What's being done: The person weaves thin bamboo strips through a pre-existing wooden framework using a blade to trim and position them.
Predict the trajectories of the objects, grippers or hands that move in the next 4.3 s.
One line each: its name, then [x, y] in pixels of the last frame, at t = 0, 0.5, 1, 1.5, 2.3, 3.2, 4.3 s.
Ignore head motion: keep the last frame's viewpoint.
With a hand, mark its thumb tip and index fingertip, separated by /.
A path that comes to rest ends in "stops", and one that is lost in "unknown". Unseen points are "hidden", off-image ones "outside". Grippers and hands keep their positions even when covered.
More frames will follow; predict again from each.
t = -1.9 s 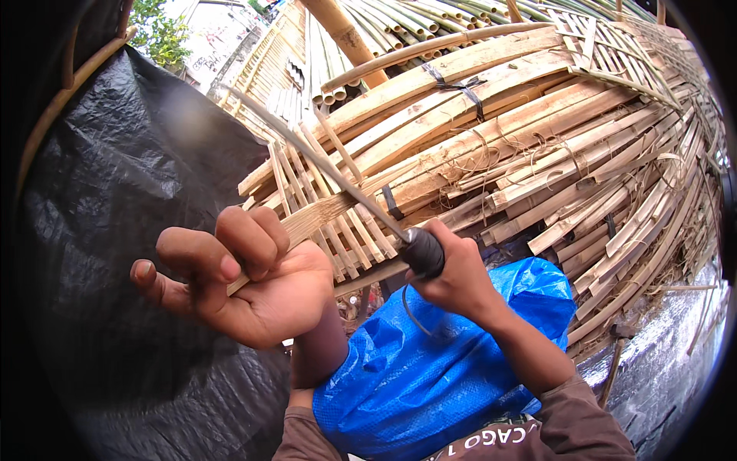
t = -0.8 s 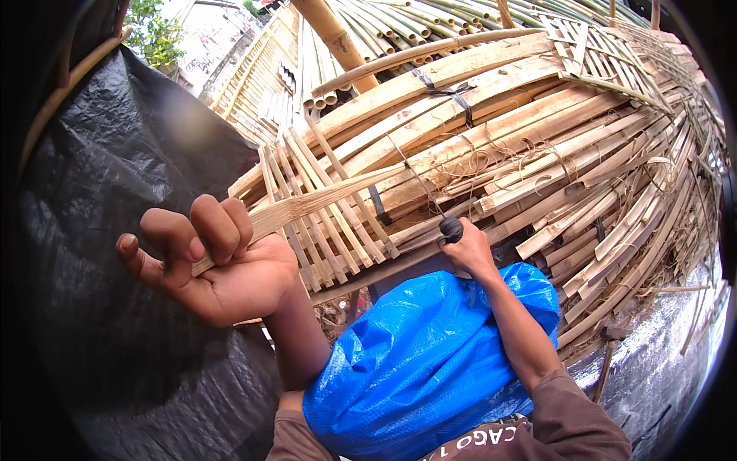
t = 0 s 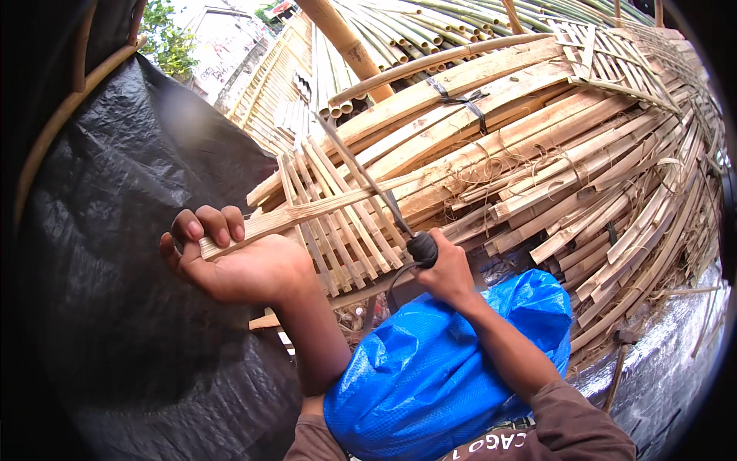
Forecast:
machete with black-wrapped handle: [380, 194] [286, 229] [409, 181] [285, 221] [295, 198] [296, 204] [333, 190]
flat bamboo strip: [317, 207] [326, 212] [313, 206] [314, 214] [320, 204] [307, 218] [309, 222]
left hand: [182, 231]/[172, 231] [184, 236]/[193, 243] [199, 221]/[187, 214] [195, 240]/[178, 217] [192, 242]/[181, 207] [199, 240]/[200, 233] [205, 240]/[208, 241]
right hand: [408, 267]/[419, 245] [369, 303]/[373, 263] [435, 260]/[444, 244] [368, 304]/[375, 261] [372, 299]/[379, 262] [368, 297]/[375, 262] [393, 276]/[401, 248]

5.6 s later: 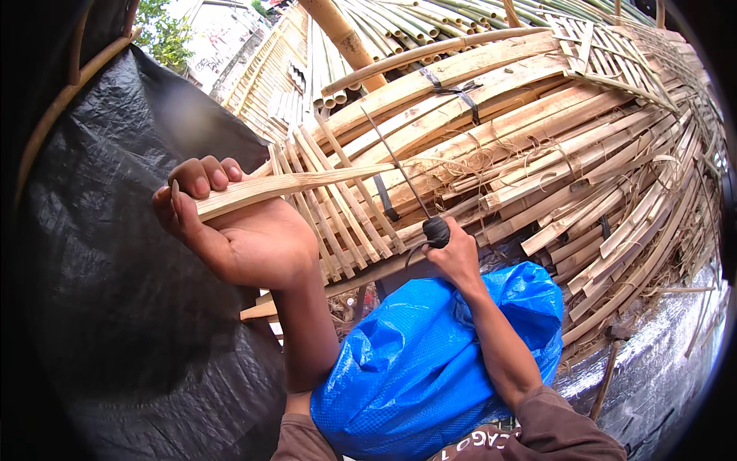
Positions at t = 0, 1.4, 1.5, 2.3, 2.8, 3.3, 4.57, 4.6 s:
machete with black-wrapped handle: [407, 179] [426, 162] [416, 144] [303, 163] [328, 155] [310, 160] [284, 177] [271, 178]
flat bamboo strip: [311, 180] [296, 151] [294, 161] [287, 175] [299, 184] [300, 185] [307, 181] [308, 182]
left hand: [172, 199]/[194, 203] [193, 119]/[202, 102] [189, 125]/[212, 101] [201, 176]/[154, 162] [210, 193]/[150, 181] [219, 199]/[143, 180] [203, 205]/[144, 196] [202, 205]/[143, 197]
right hand: [426, 247]/[437, 229] [447, 243]/[454, 228] [434, 239]/[441, 220] [367, 278]/[375, 239] [387, 272]/[398, 238] [386, 283]/[393, 243] [364, 283]/[371, 238] [365, 282]/[372, 239]

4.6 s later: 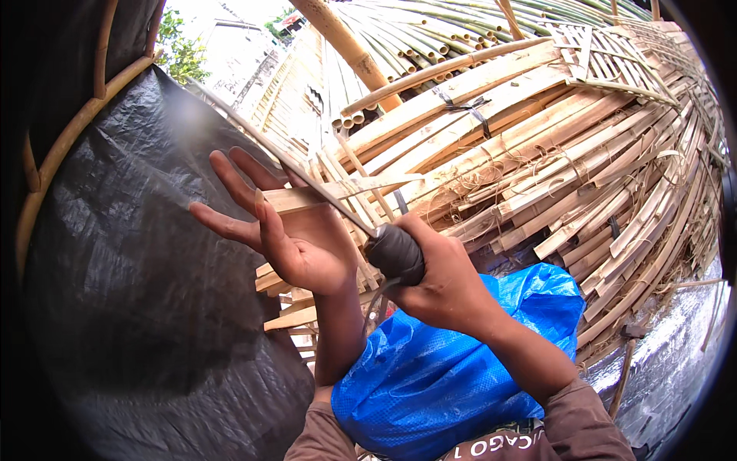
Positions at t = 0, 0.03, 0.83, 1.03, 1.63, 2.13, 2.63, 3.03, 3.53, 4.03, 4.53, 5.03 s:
machete with black-wrapped handle: [317, 188] [306, 189] [321, 199] [364, 183] [326, 192] [323, 205] [356, 190] [381, 184] [313, 193] [307, 193] [362, 182] [319, 194]
flat bamboo strip: [340, 189] [340, 190] [360, 197] [354, 200] [364, 195] [361, 200] [353, 200] [344, 197] [360, 193] [362, 195] [354, 197] [364, 193]
left hand: [252, 206]/[192, 199] [251, 207]/[192, 200] [262, 220]/[203, 196] [263, 222]/[212, 189] [277, 218]/[284, 234] [281, 220]/[284, 236] [278, 227]/[283, 238] [270, 222]/[274, 233] [272, 217]/[279, 190] [266, 218]/[276, 198] [264, 223]/[273, 204] [264, 233]/[280, 208]
right hand: [388, 280]/[394, 241] [389, 279]/[395, 241] [411, 291]/[413, 253] [423, 270]/[430, 237] [405, 298]/[413, 257] [402, 297]/[411, 258] [408, 284]/[417, 251] [423, 263]/[431, 241] [386, 301]/[394, 256] [386, 292]/[396, 253] [402, 270]/[408, 244] [384, 289]/[391, 248]

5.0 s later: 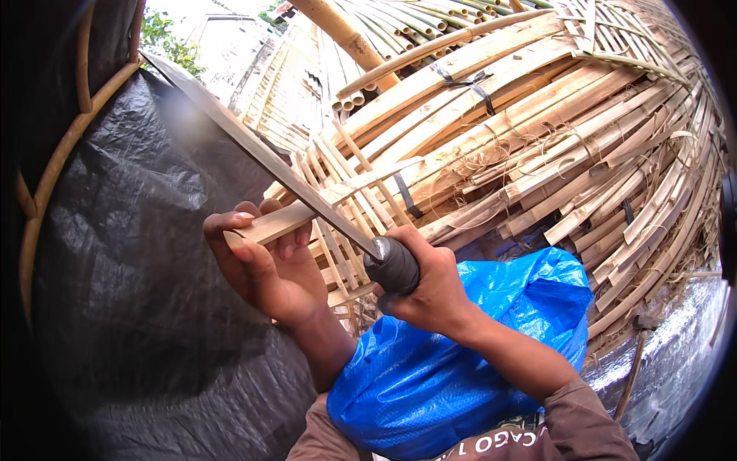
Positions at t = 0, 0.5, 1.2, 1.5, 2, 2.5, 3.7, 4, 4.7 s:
machete with black-wrapped handle: [302, 191] [300, 194] [292, 191] [318, 184] [374, 164] [395, 164] [327, 211] [366, 197] [383, 193]
flat bamboo strip: [336, 194] [328, 204] [322, 201] [319, 202] [328, 198] [336, 198] [331, 225] [330, 224] [325, 217]
left hand: [229, 249]/[247, 219] [237, 253]/[248, 221] [229, 249]/[244, 222] [227, 243]/[244, 223] [234, 246]/[249, 219] [240, 256]/[245, 217] [195, 300]/[233, 298] [196, 296]/[233, 296] [188, 274]/[225, 278]
right hand: [378, 288]/[383, 244] [383, 287]/[386, 248] [381, 282]/[384, 245] [388, 269]/[393, 235] [415, 246]/[422, 220] [422, 236]/[431, 218] [394, 289]/[394, 248] [403, 270]/[405, 240] [426, 255]/[431, 232]

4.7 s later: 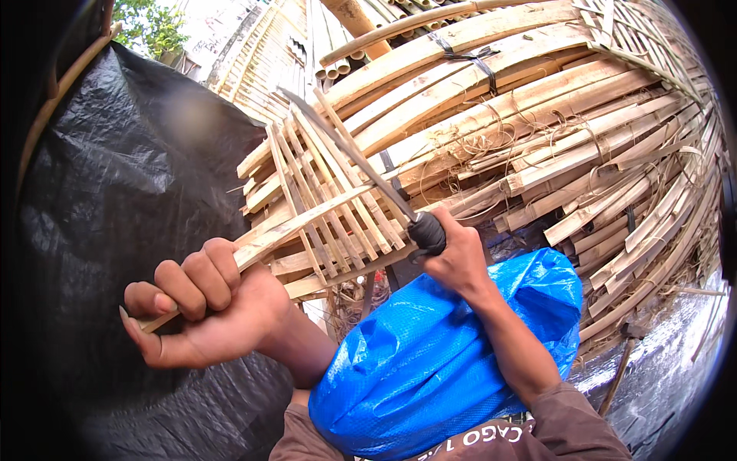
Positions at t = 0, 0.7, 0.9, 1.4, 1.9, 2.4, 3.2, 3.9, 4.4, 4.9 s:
machete with black-wrapped handle: [371, 175] [430, 168] [433, 170] [413, 178] [416, 177] [437, 169] [417, 139] [441, 102] [401, 133] [460, 99]
flat bamboo strip: [297, 224] [288, 210] [284, 193] [286, 204] [282, 204] [282, 198] [241, 200] [250, 215] [273, 150] [418, 102]
left hand: [128, 313]/[171, 316] [116, 281]/[156, 280] [102, 257]/[143, 240] [105, 282]/[148, 252] [105, 274]/[149, 249] [110, 262]/[149, 237] [118, 250]/[147, 222] [94, 229]/[128, 188] [86, 61]/[113, 55] [444, 303]/[464, 315]
right hand: [416, 250]/[425, 223] [441, 237]/[451, 220] [448, 241]/[458, 224] [434, 247]/[438, 227] [438, 242]/[444, 223] [449, 236]/[459, 219] [446, 236]/[453, 208] [436, 236]/[456, 210] [447, 253]/[463, 221] [463, 221]/[480, 195]

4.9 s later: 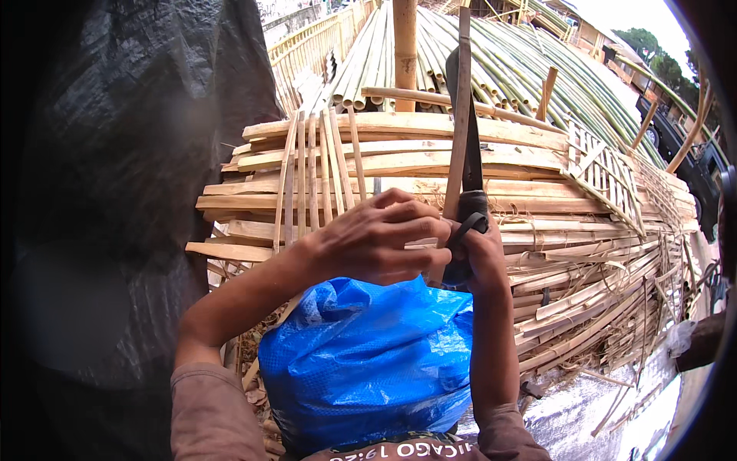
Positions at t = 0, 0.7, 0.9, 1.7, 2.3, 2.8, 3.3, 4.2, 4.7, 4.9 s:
machete with black-wrapped handle: [472, 156] [448, 192] [448, 217] [367, 165] [357, 174] [331, 169] [385, 188] [404, 207] [398, 214] [394, 209]
flat bamboo strip: [458, 144] [434, 129] [374, 81] [347, 128] [350, 138] [359, 148] [371, 143] [350, 144] [346, 146] [352, 144]
left hand: [426, 255]/[444, 254] [428, 177]/[418, 168] [331, 30]/[322, 29] [260, 57]/[284, 78] [248, 81]/[271, 109] [261, 102]/[269, 135] [270, 81]/[285, 117] [248, 84]/[268, 114] [234, 84]/[260, 104] [243, 76]/[272, 101]
right hand: [446, 219]/[457, 212] [450, 226]/[444, 231] [432, 262]/[442, 264] [374, 239]/[388, 218] [380, 249]/[389, 227] [378, 245]/[385, 221] [396, 258]/[406, 241] [403, 262]/[413, 253] [394, 269]/[405, 259] [393, 269]/[406, 256]

